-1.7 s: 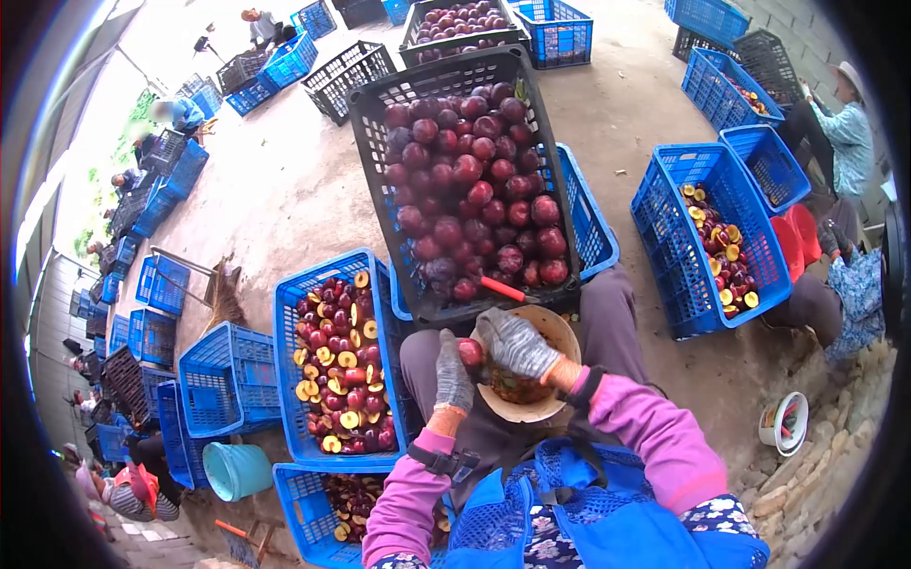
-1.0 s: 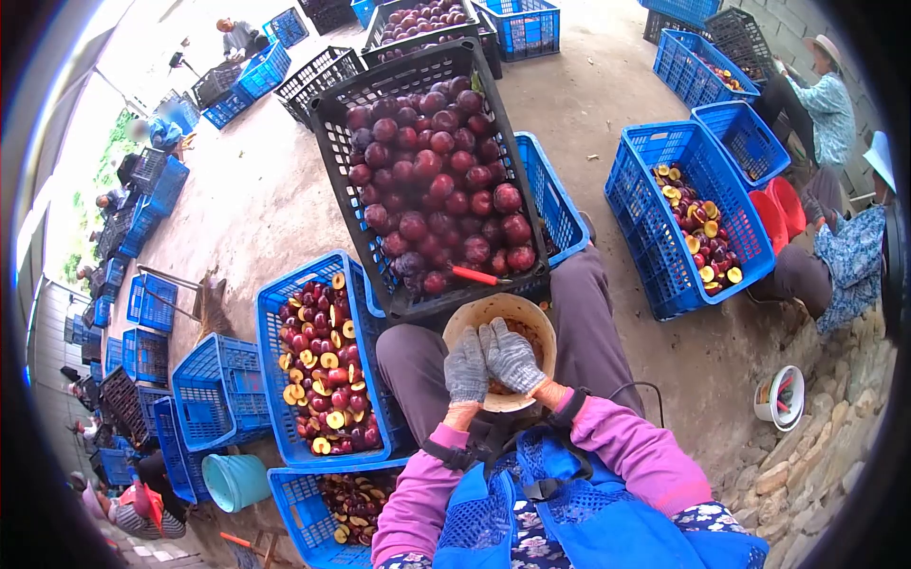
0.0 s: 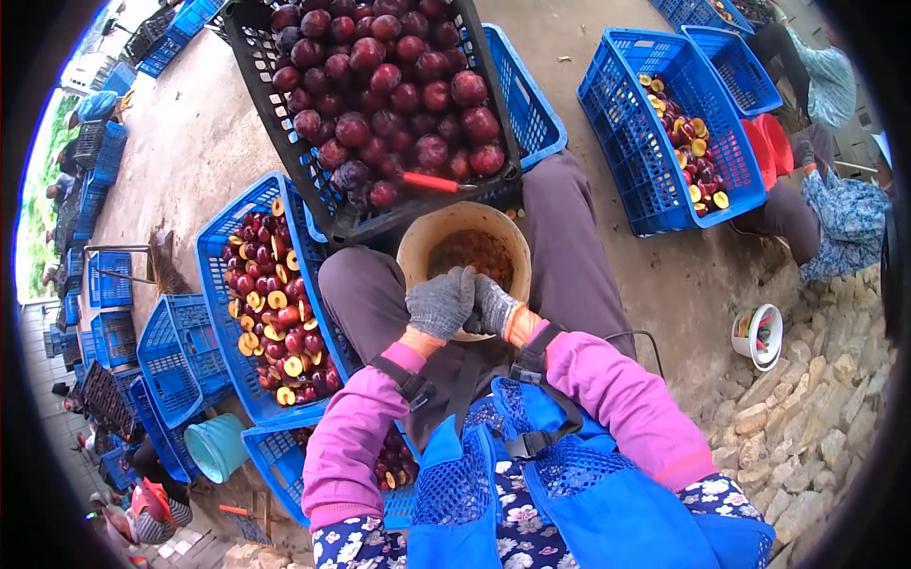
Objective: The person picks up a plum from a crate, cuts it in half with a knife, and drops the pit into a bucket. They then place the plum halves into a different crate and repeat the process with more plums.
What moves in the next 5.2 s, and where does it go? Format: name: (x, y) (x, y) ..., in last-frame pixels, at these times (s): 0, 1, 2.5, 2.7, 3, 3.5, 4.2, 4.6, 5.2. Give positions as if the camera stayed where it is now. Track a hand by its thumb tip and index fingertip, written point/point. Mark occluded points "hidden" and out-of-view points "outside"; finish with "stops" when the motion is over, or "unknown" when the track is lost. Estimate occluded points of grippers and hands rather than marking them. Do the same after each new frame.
red-handled curved knife: (430, 182) (430, 182) (430, 182) (430, 182) (411, 179) (427, 186) (468, 210) (450, 251) (446, 259)
large red plum: hidden hidden hidden hidden hidden (321, 149) (354, 192) (400, 266) (421, 269)
left hand: (471, 275)/(460, 282) (448, 249)/(445, 258) (315, 417)/(319, 410) (342, 447)/(343, 448) (300, 399)/(291, 393) (340, 166)/(314, 153) (325, 185)/(349, 168) (360, 252)/(402, 243) (390, 246)/(421, 255)
right hand: (459, 314)/(453, 315) (452, 249)/(435, 253) (338, 280)/(341, 288) (418, 225)/(418, 220) (416, 186)/(421, 170) (451, 191)/(451, 180) (471, 240)/(461, 233) (449, 280)/(447, 263) (448, 283)/(436, 268)

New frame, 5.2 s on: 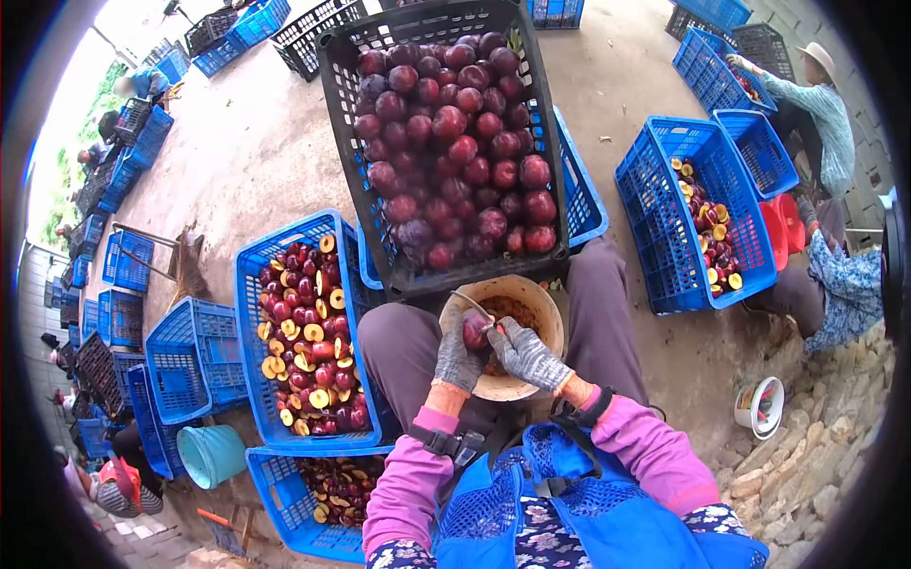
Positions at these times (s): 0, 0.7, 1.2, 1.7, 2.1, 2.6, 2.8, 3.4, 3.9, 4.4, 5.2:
red-handled curved knife: (494, 323) (485, 322) (486, 319) (506, 330) (506, 345) (498, 341) (492, 328) (488, 335) (488, 335) (492, 327) (503, 332)
large red plum: (475, 330) (472, 327) (476, 325) (459, 323) (479, 328) (483, 329) (485, 323) (465, 321) (475, 319) (480, 311) (486, 307)
left hand: (450, 306)/(477, 317) (451, 311)/(462, 311) (457, 308)/(465, 306) (430, 309)/(466, 308) (446, 312)/(486, 313) (460, 314)/(481, 315) (473, 315)/(464, 299) (482, 326)/(434, 296) (476, 316)/(465, 299) (480, 307)/(464, 288) (500, 319)/(465, 265)
right hand: (497, 345)/(488, 331) (487, 339)/(493, 328) (486, 347)/(485, 327) (506, 359)/(501, 349) (506, 360)/(512, 348) (502, 355)/(510, 348) (495, 352)/(497, 336) (494, 349)/(501, 343) (488, 352)/(496, 331) (495, 340)/(502, 322) (504, 344)/(508, 321)

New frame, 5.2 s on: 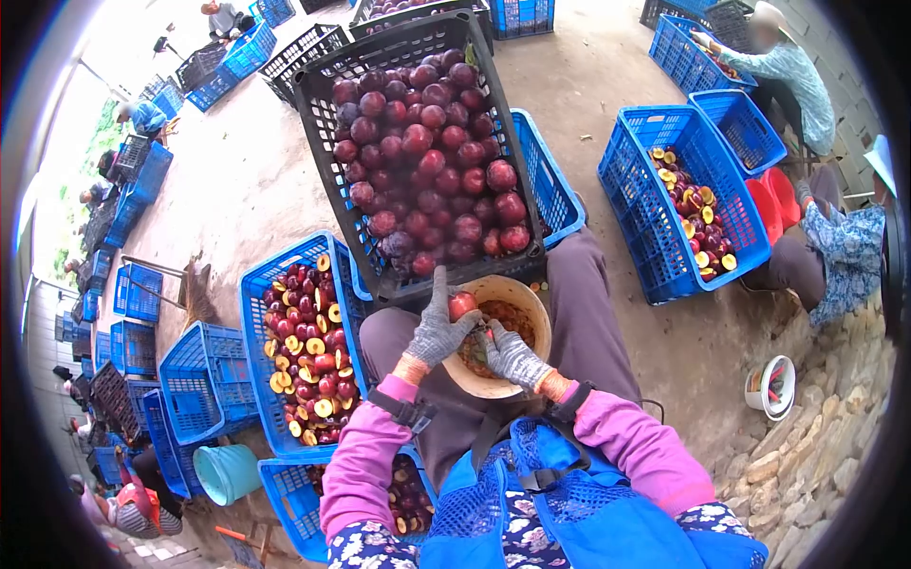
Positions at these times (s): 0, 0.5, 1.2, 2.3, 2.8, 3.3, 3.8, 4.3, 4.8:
red-handled curved knife: (485, 330) (485, 332) (440, 266) (466, 262) (466, 262) (466, 262) (466, 262) (466, 262) (451, 262)
large red plum: (461, 306) (454, 306) (414, 312) hidden hidden (476, 317) (443, 383) (355, 447) hidden
left hand: (475, 316)/(438, 268) (471, 323)/(432, 270) (395, 297)/(413, 299) (474, 307)/(473, 306) (494, 315)/(488, 319) (430, 283)/(467, 294) (428, 369)/(451, 366) (341, 441)/(356, 431) (322, 456)/(313, 455)
right hand: (483, 340)/(486, 318) (484, 341)/(484, 325) (450, 268)/(445, 260) (478, 314)/(471, 312) (490, 312)/(484, 326) (494, 300)/(484, 307) (475, 274)/(465, 297) (454, 327)/(445, 324) (462, 268)/(461, 256)

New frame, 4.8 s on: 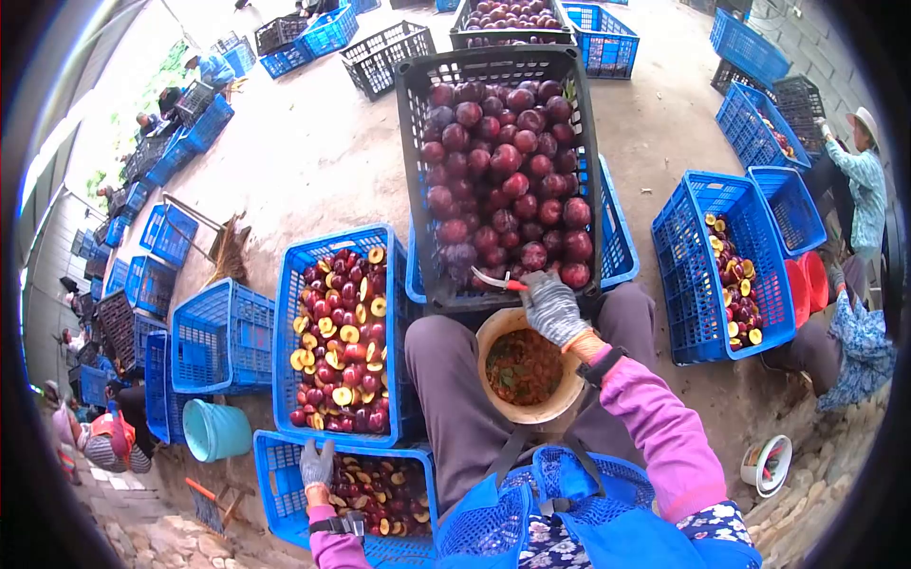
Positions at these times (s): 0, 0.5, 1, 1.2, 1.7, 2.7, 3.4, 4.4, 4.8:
red-handled curved knife: (511, 284) (512, 288) (555, 315) (543, 325) (528, 354) (519, 356) (511, 354) (517, 346) (517, 353)
dark purple plum: (460, 256) (459, 256) (461, 265) (473, 307) (504, 359) stops
left hand: (334, 443)/(322, 440) (469, 260)/(443, 253) (468, 255)/(467, 253) (455, 297)/(477, 294) (483, 337)/(514, 345) (494, 344)/(504, 344) (491, 342)/(500, 342) (477, 335)/(503, 340) (484, 337)/(511, 344)
right hand: (526, 292)/(527, 281) (525, 288)/(527, 283) (558, 322)/(553, 318) (550, 339)/(539, 338) (531, 368)/(533, 365) (516, 368)/(527, 355) (513, 368)/(526, 361) (522, 373)/(511, 365) (522, 372)/(520, 362)

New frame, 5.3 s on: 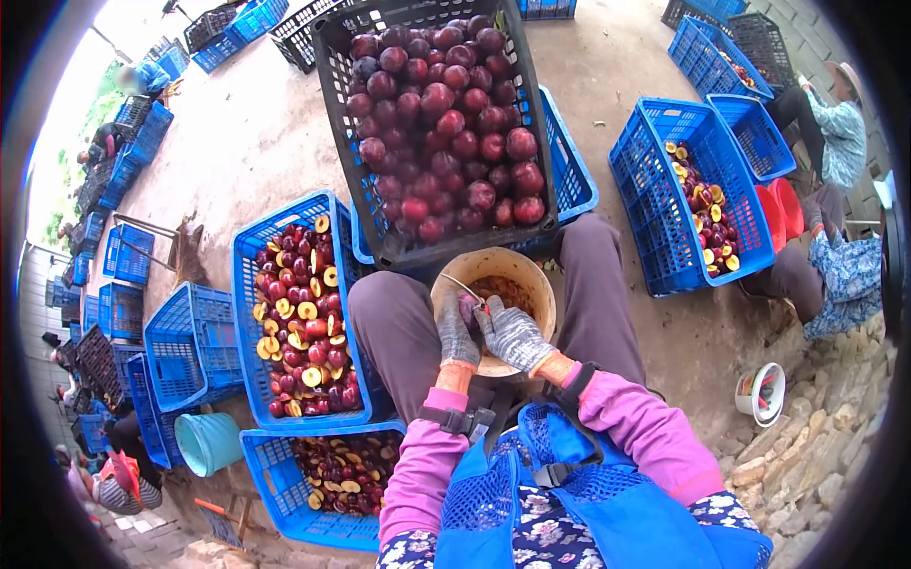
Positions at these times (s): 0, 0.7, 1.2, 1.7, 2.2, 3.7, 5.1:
red-handled curved knife: (481, 303) (473, 298) (487, 306) (490, 323) (487, 321) (485, 305) (470, 233)
dark purple plum: (468, 309) (463, 306) (453, 307) (466, 309) (469, 308) (471, 285) (425, 286)
left hand: (447, 290)/(461, 293) (446, 292)/(459, 290) (414, 293)/(448, 290) (431, 295)/(471, 292) (444, 291)/(472, 295) (480, 287)/(442, 254) (410, 283)/(421, 278)
right hand: (481, 313)/(491, 306) (473, 315)/(481, 304) (483, 329)/(486, 323) (489, 333)/(499, 324) (487, 333)/(493, 319) (486, 314)/(494, 306) (480, 245)/(480, 233)

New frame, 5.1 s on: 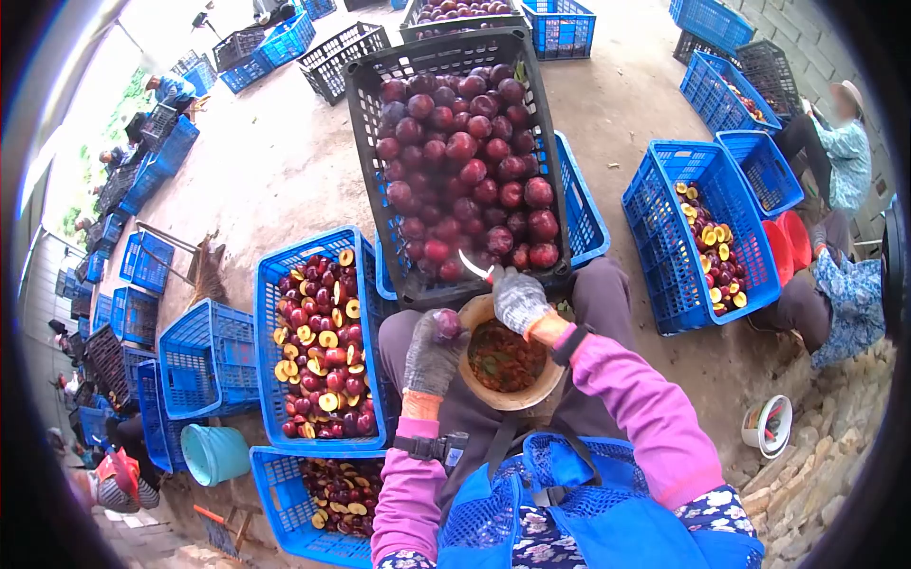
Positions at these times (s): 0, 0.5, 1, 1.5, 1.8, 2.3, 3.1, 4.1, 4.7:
red-handled curved knife: (488, 276) (496, 275) (496, 275) (496, 275) (496, 275) (496, 275) (487, 272) (510, 319) (502, 340)
dark purple plum: (446, 324) (469, 343) (488, 344) (494, 346) (485, 354) (440, 376) hidden hidden hidden
small bright red plum: (436, 250) (436, 250) (436, 250) (436, 250) (436, 250) (436, 250) (436, 250) (450, 323) (477, 347)
left hand: (432, 321)/(442, 316) (443, 324)/(469, 325) (458, 326)/(479, 336) (442, 331)/(483, 338) (429, 342)/(466, 343) (432, 368)/(452, 358) (335, 336)/(330, 322) (437, 311)/(453, 302) (453, 326)/(480, 328)
right hand: (497, 288)/(498, 276) (474, 331)/(475, 322) (498, 328)/(485, 330) (523, 316)/(505, 335) (519, 320)/(502, 341) (454, 383)/(452, 370) (498, 285)/(504, 270) (520, 340)/(515, 331) (504, 361)/(500, 349)

